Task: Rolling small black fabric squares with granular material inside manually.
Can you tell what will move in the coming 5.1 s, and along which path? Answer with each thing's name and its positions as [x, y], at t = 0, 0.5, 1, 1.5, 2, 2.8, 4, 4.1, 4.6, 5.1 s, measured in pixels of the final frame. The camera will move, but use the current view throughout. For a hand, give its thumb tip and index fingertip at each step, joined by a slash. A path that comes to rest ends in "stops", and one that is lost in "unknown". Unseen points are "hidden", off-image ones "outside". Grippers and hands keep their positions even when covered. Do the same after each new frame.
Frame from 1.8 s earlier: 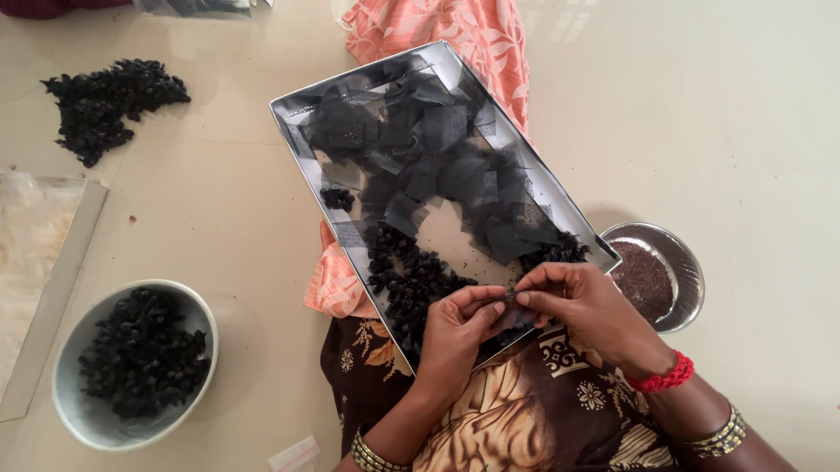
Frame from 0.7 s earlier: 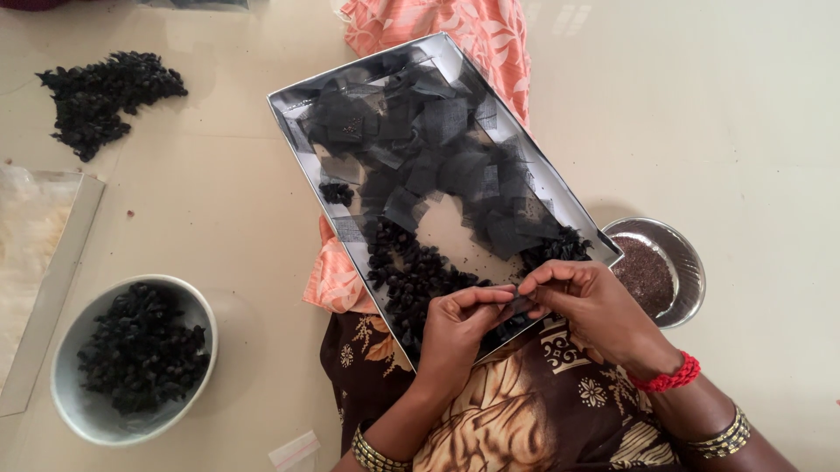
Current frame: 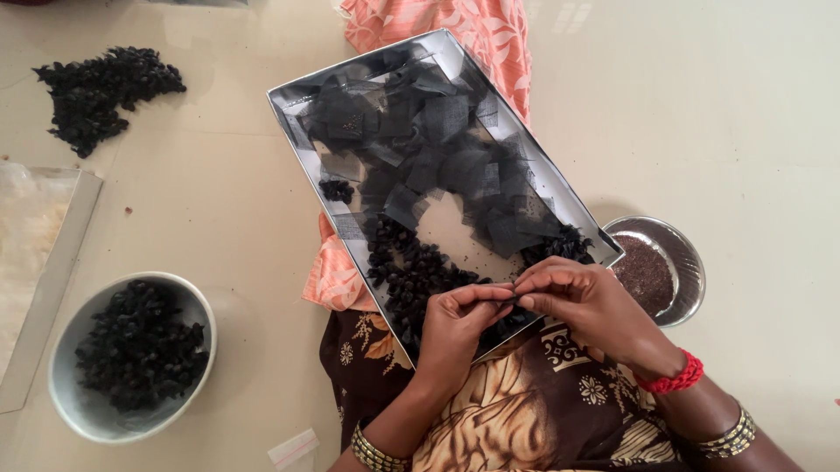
left hand: [496, 296]/[510, 292] [509, 299]/[513, 281] [506, 301]/[510, 293] [502, 297]/[495, 286] [508, 304]/[512, 298] [507, 305]/[508, 300] [521, 320]/[522, 310] [523, 321]/[519, 314] [501, 291]/[520, 286] [514, 309]/[520, 299]
right hand: [527, 303]/[514, 291] [534, 287]/[525, 286] [523, 299]/[514, 294] [518, 307]/[508, 295] [533, 302]/[520, 297] [522, 308]/[505, 296] [537, 321]/[529, 310] [536, 317]/[531, 306] [532, 304]/[521, 298] [525, 309]/[522, 304]

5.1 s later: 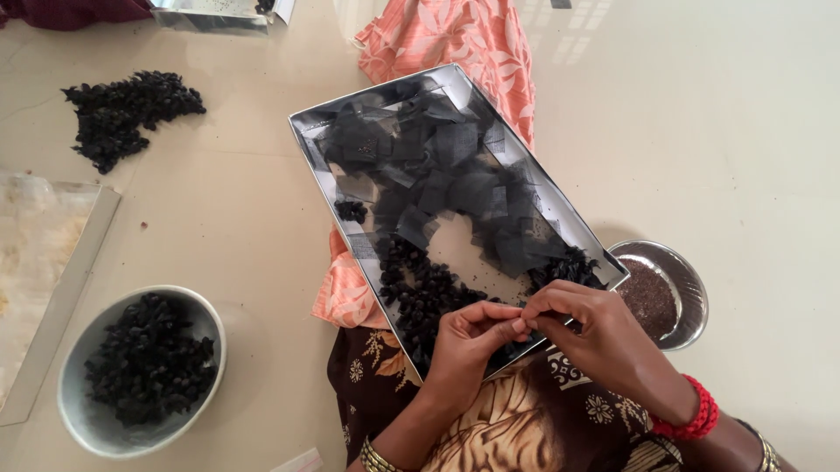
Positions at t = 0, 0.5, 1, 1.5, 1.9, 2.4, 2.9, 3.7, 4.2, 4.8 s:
small black fabric square: [524, 316] [517, 311] [516, 314] [517, 310] [521, 324] [526, 331] [531, 331] hidden hidden hidden
small black fabric square: hidden hidden hidden hidden hidden hidden hidden [530, 234] [496, 319] [498, 322]
left hand: [517, 324]/[522, 314] [502, 308]/[510, 293] [509, 324]/[513, 316] [498, 307]/[509, 299] [518, 334]/[519, 328] [515, 326]/[516, 300] [523, 340]/[527, 336] [508, 321]/[517, 318] [488, 312]/[499, 308] [484, 314]/[494, 301]
right hand: [528, 324]/[525, 319] [532, 312]/[528, 296] [528, 317]/[528, 308] [532, 311]/[531, 299] [537, 325]/[535, 316] [542, 339]/[543, 324] [544, 332]/[542, 317] [547, 252]/[536, 240] [530, 352]/[512, 326] [601, 320]/[592, 301]

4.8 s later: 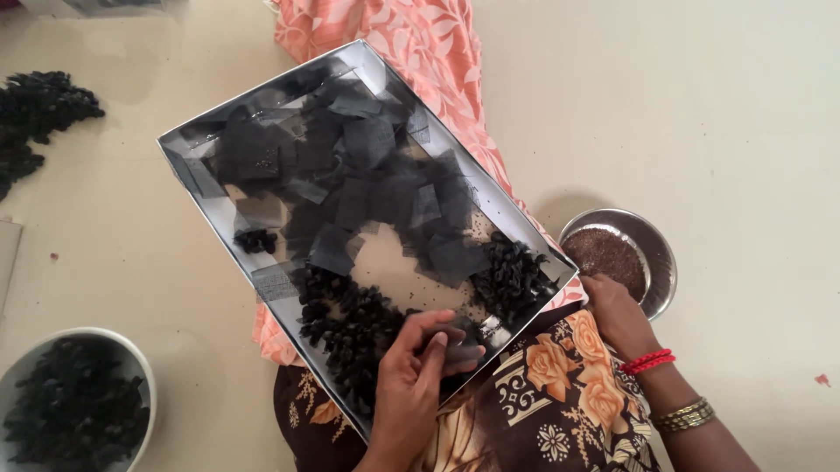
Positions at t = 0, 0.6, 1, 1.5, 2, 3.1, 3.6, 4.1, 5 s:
small black fabric square: [458, 342] [453, 344] [461, 349] [451, 360] [450, 354] [453, 358] [450, 351] [454, 338] [464, 338]
left hand: [441, 335]/[452, 317] [446, 338]/[434, 299] [451, 342]/[465, 332] [445, 349]/[461, 341] [443, 345]/[463, 339] [446, 347]/[468, 338] [432, 341]/[451, 327] [441, 340]/[460, 328] [445, 341]/[463, 330]
right hand: [582, 302]/[572, 281] [597, 296]/[590, 286] [629, 270]/[616, 267] [470, 353]/[457, 338] [475, 341]/[462, 335] [480, 359]/[458, 345] [476, 386]/[460, 344] [485, 341]/[471, 330] [482, 336]/[469, 312]

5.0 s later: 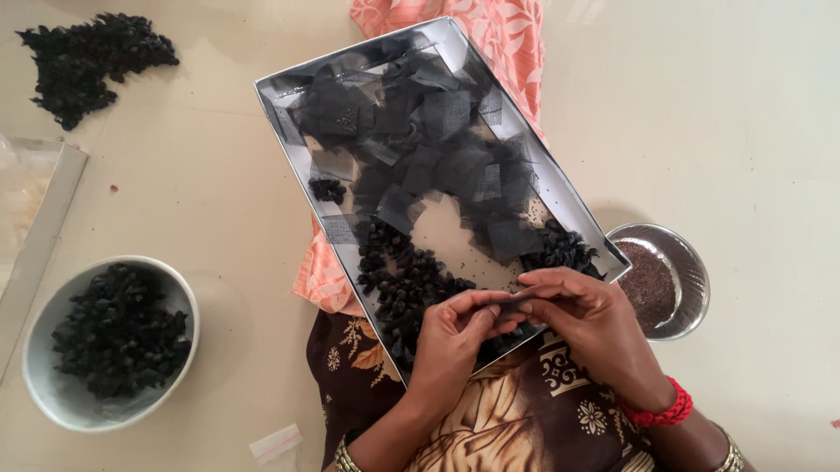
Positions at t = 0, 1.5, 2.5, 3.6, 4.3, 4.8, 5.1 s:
small black fabric square: [513, 305] [517, 313] [525, 313] [527, 306] [536, 317] stops
left hand: [495, 305]/[512, 298] [509, 320]/[508, 312] [514, 316]/[516, 312] [518, 317]/[524, 302] [522, 317]/[537, 306] [523, 318]/[524, 310] [519, 315]/[526, 307]
right hand: [531, 306]/[521, 282] [528, 319]/[525, 308] [531, 317]/[523, 312] [541, 308]/[529, 301] [548, 321]/[530, 299] [536, 314]/[532, 308] [533, 313]/[526, 300]

